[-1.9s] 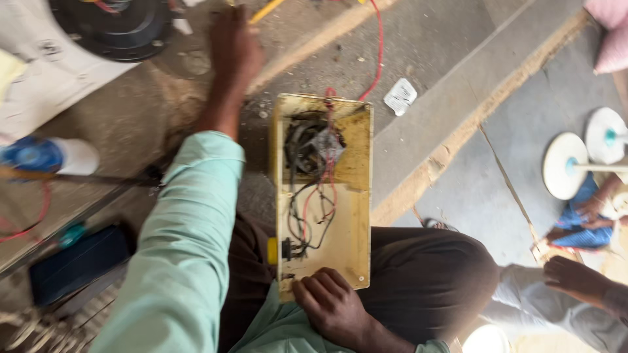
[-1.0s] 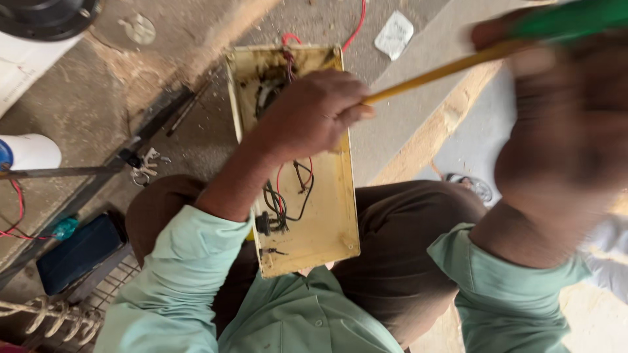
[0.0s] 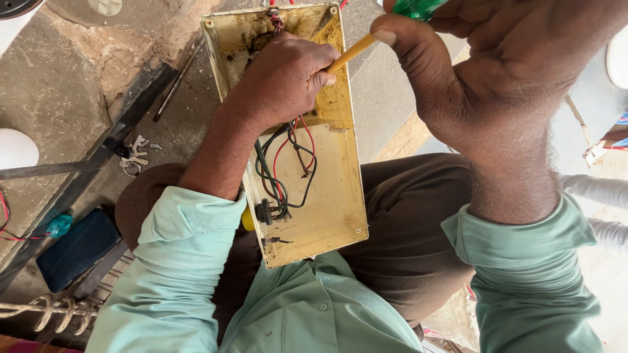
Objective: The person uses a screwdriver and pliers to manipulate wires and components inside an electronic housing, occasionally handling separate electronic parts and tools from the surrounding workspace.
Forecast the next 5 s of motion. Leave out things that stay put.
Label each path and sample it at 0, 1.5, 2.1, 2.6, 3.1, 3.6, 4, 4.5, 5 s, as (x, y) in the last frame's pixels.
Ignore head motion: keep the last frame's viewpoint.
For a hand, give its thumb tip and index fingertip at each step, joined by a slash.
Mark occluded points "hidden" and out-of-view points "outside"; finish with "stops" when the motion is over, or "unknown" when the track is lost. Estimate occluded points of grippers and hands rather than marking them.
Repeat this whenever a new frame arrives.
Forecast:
long yellow screwdriver with green handle: (378, 35) (398, 42) (403, 55) (403, 55) (403, 66) (400, 75) (397, 78) (402, 76) (412, 68)
left hand: (337, 78)/(336, 63) (333, 83)/(336, 71) (323, 80)/(333, 79) (330, 86)/(336, 87) (339, 92)/(340, 79) (325, 97)/(336, 96) (348, 102)/(356, 84) (352, 99)/(354, 81) (348, 94)/(348, 79)
right hand: (397, 40)/outside (457, 64)/(545, 3) (451, 85)/(530, 33) (452, 78)/(514, 33) (481, 112)/(532, 79) (443, 97)/(480, 61) (439, 89)/(466, 59) (501, 79)/(515, 59) (572, 122)/(556, 108)

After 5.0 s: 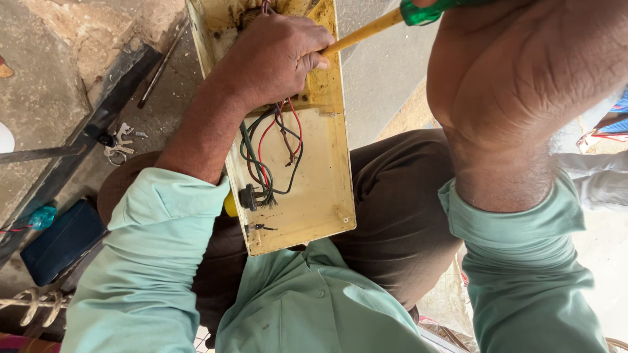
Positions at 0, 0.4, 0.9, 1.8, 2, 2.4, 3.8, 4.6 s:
cream plastic housing with motor: (279, 113) (279, 113) (279, 113) (268, 98) (272, 99) (275, 101) (270, 109) (270, 109)
long yellow screwdriver with green handle: (391, 20) (386, 17) (363, 46) (366, 58) (358, 57) (351, 59) (280, 34) (321, 55)
left hand: (330, 63)/(330, 47) (323, 63)/(324, 50) (317, 69)/(321, 60) (236, 61)/(276, 41) (254, 78)/(284, 72) (258, 79)/(280, 73) (296, 92)/(291, 76) (291, 86)/(291, 70)
right hand: (552, 57)/(536, 48) (557, 56)/(532, 49) (577, 18)/(531, 25) (586, 88)/(481, 46) (579, 91)/(475, 44) (555, 86)/(464, 49) outside/(374, 46) (422, 37)/(405, 57)

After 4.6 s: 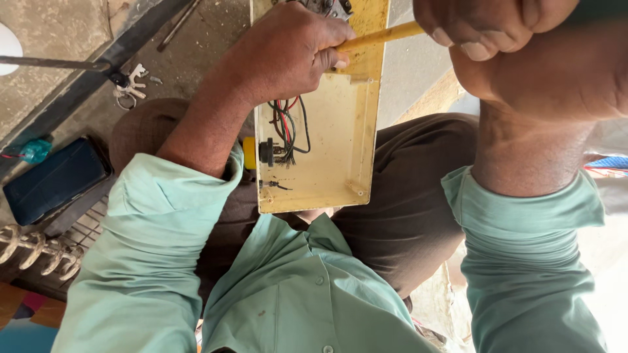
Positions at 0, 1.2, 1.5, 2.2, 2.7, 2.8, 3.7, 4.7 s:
long yellow screwdriver with green handle: (407, 30) (385, 62) (424, 31) (444, 63) (581, 106) (576, 101) (530, 91) outside
left hand: (347, 59)/(351, 40) (342, 90)/(337, 75) (345, 66)/(341, 58) (354, 86)/(357, 79) outside outside outside (356, 82)/(375, 72)
right hand: (550, 29)/(509, 50) (546, 90)/(526, 95) (522, 86)/(516, 91) (555, 96)/(561, 105) outside outside outside (541, 14)/(482, 72)

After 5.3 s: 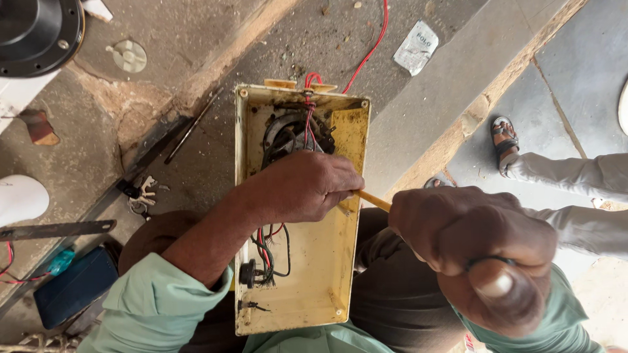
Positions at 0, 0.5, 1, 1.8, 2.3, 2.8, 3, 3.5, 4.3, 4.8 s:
cream plastic housing with motor: (298, 206) (295, 227) (305, 202) (310, 197) (314, 195) (319, 190) (314, 188) (324, 199) (319, 191) (334, 190)
long yellow screwdriver with green handle: (383, 205) (386, 243) (397, 260) outside outside outside outside outside outside outside
left hand: (349, 199)/(358, 190) (287, 199)/(268, 149) (275, 248)/(273, 221) (348, 301)/(314, 251) (344, 303)/(319, 254) (341, 301)/(322, 250) (343, 299)/(320, 248) (347, 302)/(325, 248) (341, 296)/(326, 249) (307, 287)/(301, 241)
right hand: (496, 276)/(450, 271) (377, 277)/(382, 245) (357, 257)/(354, 234) outside outside outside outside outside outside outside

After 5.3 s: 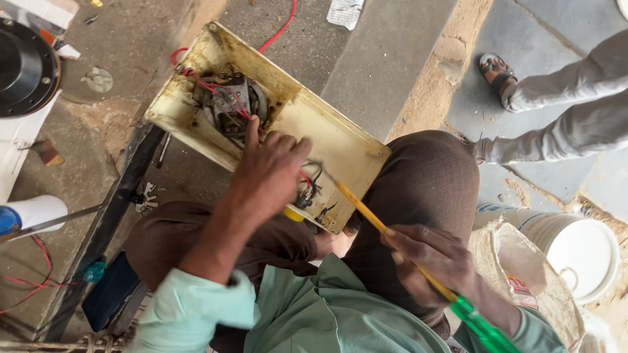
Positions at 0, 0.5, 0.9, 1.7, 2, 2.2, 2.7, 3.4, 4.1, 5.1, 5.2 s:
cream plastic housing with motor: (268, 127) (268, 127) (268, 127) (266, 123) (265, 123) (269, 120) (271, 110) (291, 124) stops
long yellow screwdriver with green handle: (420, 268) (443, 265) (428, 270) (431, 280) (379, 304) (377, 302) (408, 275) (451, 157) (467, 161) (408, 182) (408, 178)
bunch of red, black and green wires: (304, 175) (297, 167) (290, 160) (287, 159) (287, 159) (284, 156) (297, 133) (285, 143) (286, 133) (302, 122) (300, 113)
left hand: (294, 161)/(304, 142) (295, 172)/(295, 162) (285, 157)/(283, 151) (282, 154)/(278, 154) (278, 150)/(275, 154) (270, 146)/(266, 146) (287, 149)/(285, 148) (161, 117)/(166, 102) (254, 147)/(234, 126) (252, 125)/(242, 122) (246, 120)/(234, 120)
right hand: (399, 246)/(391, 231) (412, 250)/(395, 238) (400, 260)/(385, 240) (407, 264)/(392, 251) (375, 292)/(367, 273) (367, 297)/(363, 278) (401, 262)/(399, 244) (413, 165)/(402, 157) (418, 151)/(407, 139) (377, 172)/(362, 151) (379, 168)/(366, 143)

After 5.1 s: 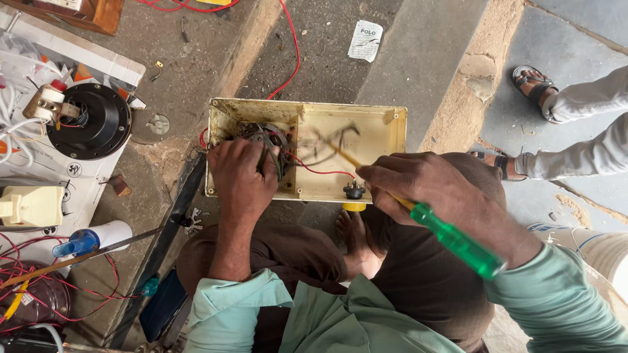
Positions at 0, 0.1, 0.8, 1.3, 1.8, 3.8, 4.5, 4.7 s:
long yellow screwdriver with green handle: (404, 203) (403, 200) (416, 197) (447, 184) (421, 196) (150, 83) stops
bunch of red, black and green wires: (316, 149) (313, 141) (308, 155) (307, 155) (297, 154) (291, 152) (290, 159) (293, 161)
left hand: (274, 153)/(265, 151) (268, 149)/(258, 149) (277, 153)/(263, 160) (273, 157)/(269, 151) (244, 149)/(246, 145) (281, 143)/(289, 143) (277, 146)/(284, 143) (281, 144)/(284, 144)
right hand: (376, 193)/(361, 175) (377, 190)/(363, 169) (387, 194)/(371, 175) (400, 177)/(385, 165) (379, 188)/(368, 167) (151, 62)/(157, 52) (293, 143)/(285, 135) (302, 141)/(292, 134)

